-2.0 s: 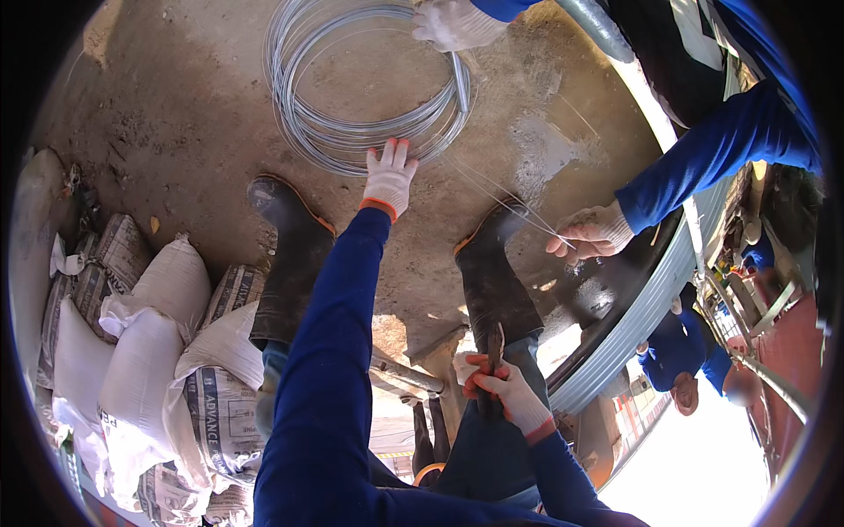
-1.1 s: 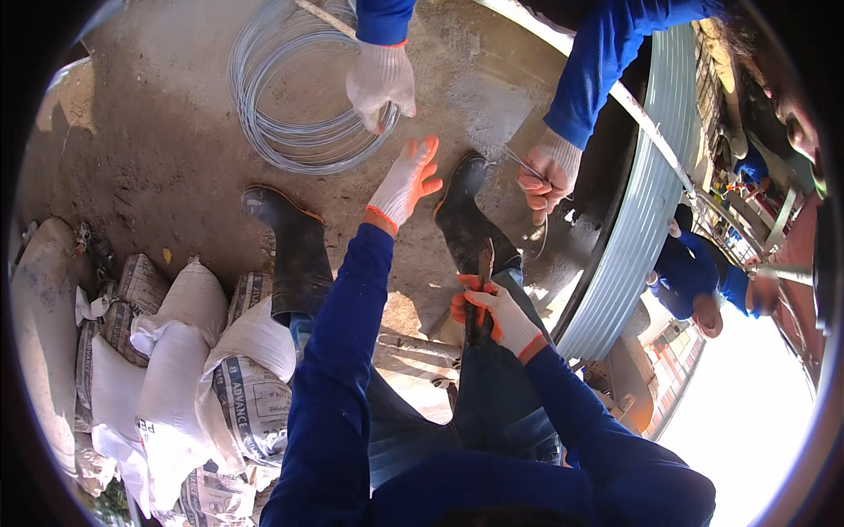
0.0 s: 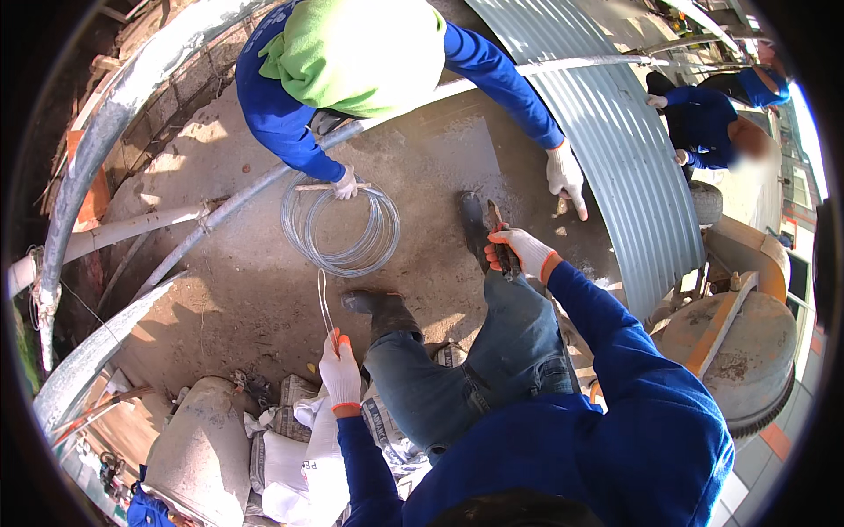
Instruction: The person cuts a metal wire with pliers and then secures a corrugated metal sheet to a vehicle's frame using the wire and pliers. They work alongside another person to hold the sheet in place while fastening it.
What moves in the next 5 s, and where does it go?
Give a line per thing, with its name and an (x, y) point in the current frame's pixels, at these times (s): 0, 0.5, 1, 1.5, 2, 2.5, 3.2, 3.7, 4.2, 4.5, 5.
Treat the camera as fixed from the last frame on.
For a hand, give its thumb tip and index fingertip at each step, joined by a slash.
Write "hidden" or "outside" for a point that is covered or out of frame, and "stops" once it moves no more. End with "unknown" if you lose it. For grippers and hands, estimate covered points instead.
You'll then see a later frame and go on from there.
metal pliers with dark handles: (501, 232) (499, 190) (564, 200) (635, 314) (687, 310) (630, 399) (475, 515) outside outside (567, 500) (589, 493)
short doubled length of metal wire: (324, 306) (369, 368) (436, 281) (568, 273) (674, 264) (645, 326) (553, 474) outside (522, 523) (538, 524) (558, 524)
left hand: (340, 339)/(334, 330) (389, 394)/(394, 397) (434, 331)/(418, 323) (599, 303)/(593, 299) (651, 217)/(643, 215) (655, 235)/(644, 229) (593, 428)/(585, 424) (571, 526)/(562, 524) (547, 491)/(544, 489) (574, 432)/(571, 428) (593, 433)/(589, 432)
right hand: (490, 236)/(491, 241) (488, 188)/(493, 204) (562, 238)/(556, 220) (635, 332)/(632, 321) (678, 331)/(677, 319) (620, 409)/(620, 405) (484, 508)/(477, 507) (448, 518)/(447, 524) outside (566, 501)/(565, 498) (585, 497)/(584, 496)

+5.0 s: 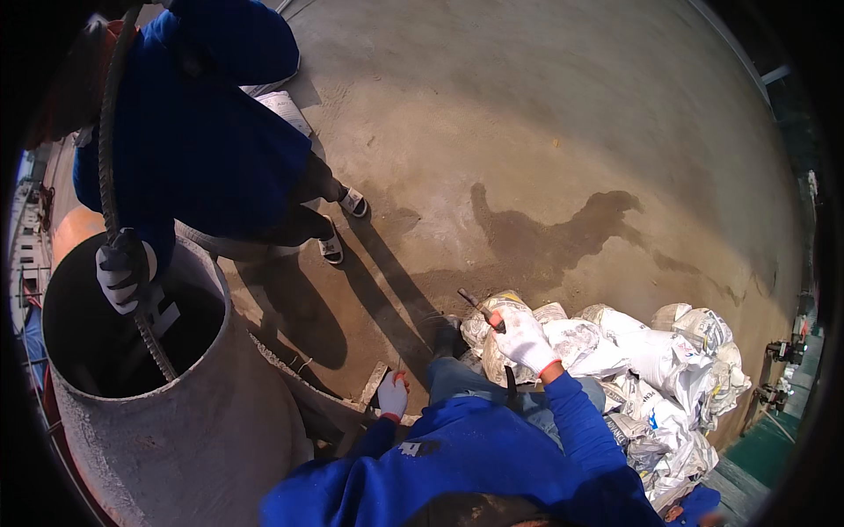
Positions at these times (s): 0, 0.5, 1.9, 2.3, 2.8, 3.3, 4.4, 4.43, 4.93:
metal pliers with dark handles: (483, 310) (658, 248) outside outside outside (176, 37) (103, 184) (103, 188) (90, 245)
short doubled length of metal wire: (594, 306) (589, 153) outside outside (211, 15) hidden (105, 201) (104, 206) (87, 265)
left hand: (400, 377)/(404, 373) (520, 157)/(530, 152) outside outside (216, 20)/(219, 21) (186, 44)/(189, 45) (111, 178)/(115, 182) (109, 184)/(112, 188) (81, 240)/(83, 246)
right hand: (494, 331)/(495, 317) (641, 254)/(645, 244) outside outside (222, 1)/(219, 0) (178, 37)/(174, 39) (107, 182)/(105, 184) (106, 186)/(104, 188) (92, 244)/(91, 247)

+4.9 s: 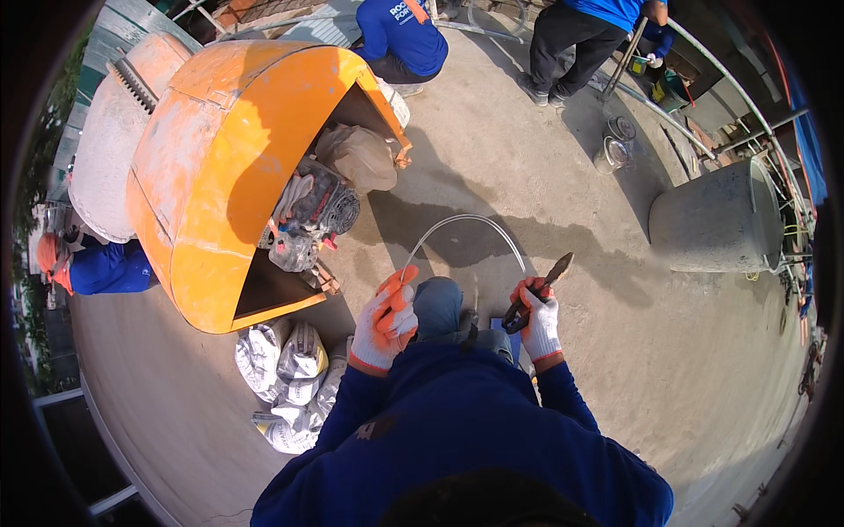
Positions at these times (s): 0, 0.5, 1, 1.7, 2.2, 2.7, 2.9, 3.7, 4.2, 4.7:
metal pliers with dark handles: (541, 289) (567, 133) (491, 38) (342, 45) (302, 83) (330, 83) (329, 82) (314, 140) (328, 144) (317, 144)
short doubled length of metal wire: (464, 217) (499, 72) (424, 29) (334, 37) (278, 94) (256, 115) (255, 133) hidden hidden hidden
left hand: (387, 284)/(412, 269) (453, 86)/(466, 84) (402, 37)/(408, 40) (327, 10)/(329, 17) (293, 61)/(292, 72) (269, 104)/(267, 114) (265, 125)/(263, 133) (253, 174)/(254, 180) (256, 184)/(258, 184) (261, 184)/(260, 182)
right hand: (523, 289)/(533, 283) (553, 134)/(561, 129) (488, 49)/(485, 46) (341, 52)/(339, 51) (304, 87)/(303, 87) (331, 85)/(330, 86) (330, 85)/(330, 84) (310, 138)/(312, 140) (318, 146)/(317, 148) (314, 148)/(313, 150)

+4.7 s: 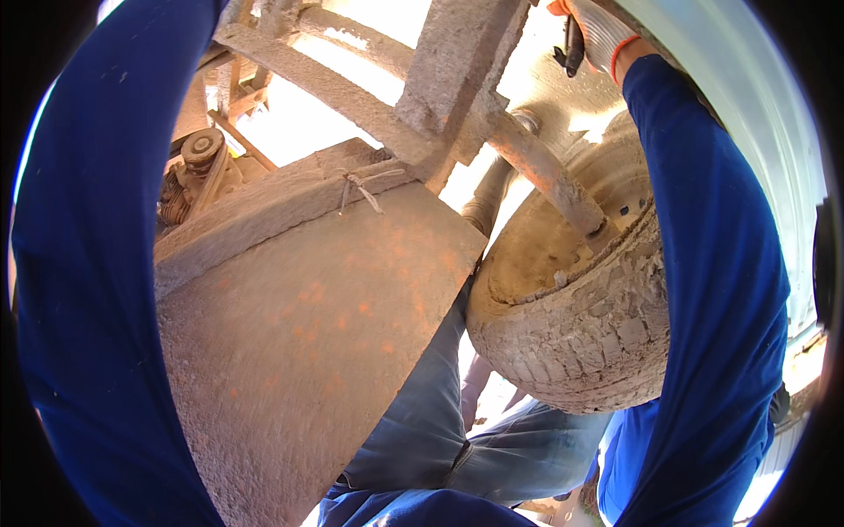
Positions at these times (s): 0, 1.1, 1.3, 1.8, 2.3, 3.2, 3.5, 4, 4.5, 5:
metal pliers with dark handles: (572, 42) (540, 100) (548, 86) (559, 65) (561, 73) (540, 59) (538, 72) (497, 26) (506, 41) (513, 46)
left hand: outside outside outside outside outside (539, 10)/(543, 3) (526, 13)/(532, 14) outside outside/(495, 1) outside/(515, 5)
right hand: (556, 30)/(557, 25) (549, 54)/(546, 57) (556, 46)/(553, 48) (571, 21)/(564, 21) (595, 45)/(591, 55) (583, 23)/(555, 19) (572, 26)/(565, 24) (535, 15)/(540, 3) outside outside

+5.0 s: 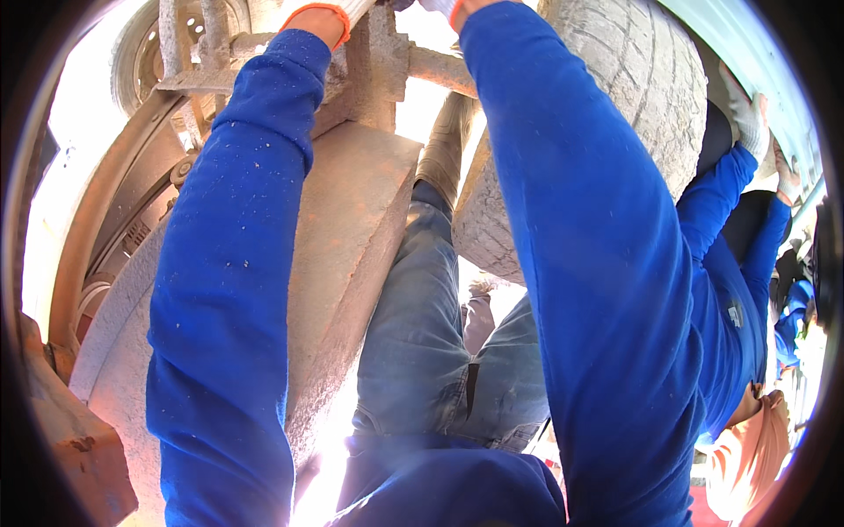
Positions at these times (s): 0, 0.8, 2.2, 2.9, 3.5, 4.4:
metal pliers with dark handles: outside outside (409, 9) (377, 12) (390, 17) (382, 37)
right hand: outside outside outside outside outside (373, 55)/(368, 38)

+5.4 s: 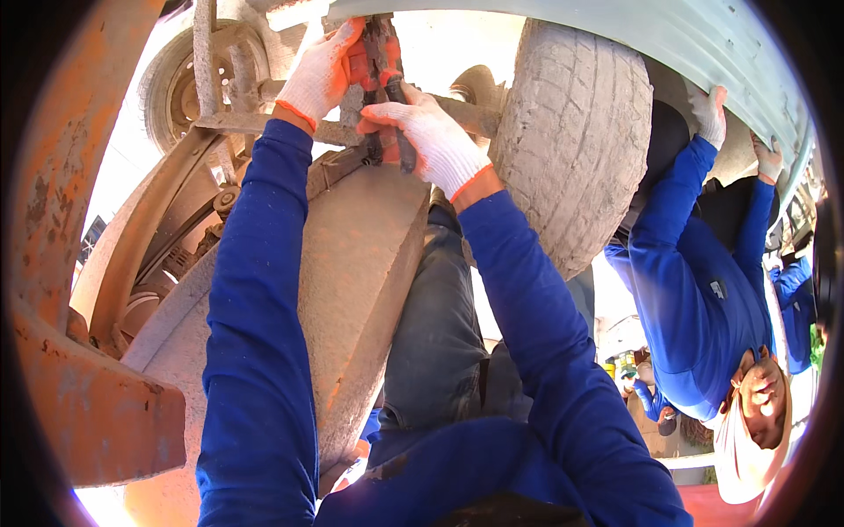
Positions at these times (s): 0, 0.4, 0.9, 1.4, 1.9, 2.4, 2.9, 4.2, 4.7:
metal pliers with dark handles: (384, 87) (380, 78) (382, 80) (376, 84) (379, 84) (403, 70) (410, 72) (385, 111) (380, 106)
left hand: (355, 20)/(380, 29) (349, 18)/(381, 25) (347, 23)/(373, 29) (331, 29)/(363, 31) (344, 20)/(382, 25) (348, 19)/(387, 28) (432, 37)/(429, 56) (409, 56)/(405, 73) (403, 50)/(409, 67)
right hand: (369, 104)/(368, 94) (370, 85)/(369, 79) (373, 85)/(369, 86) (360, 106)/(351, 97) (362, 109)/(362, 90) (407, 100)/(417, 88) (385, 112)/(442, 74) (408, 96)/(375, 100) (377, 111)/(362, 129)

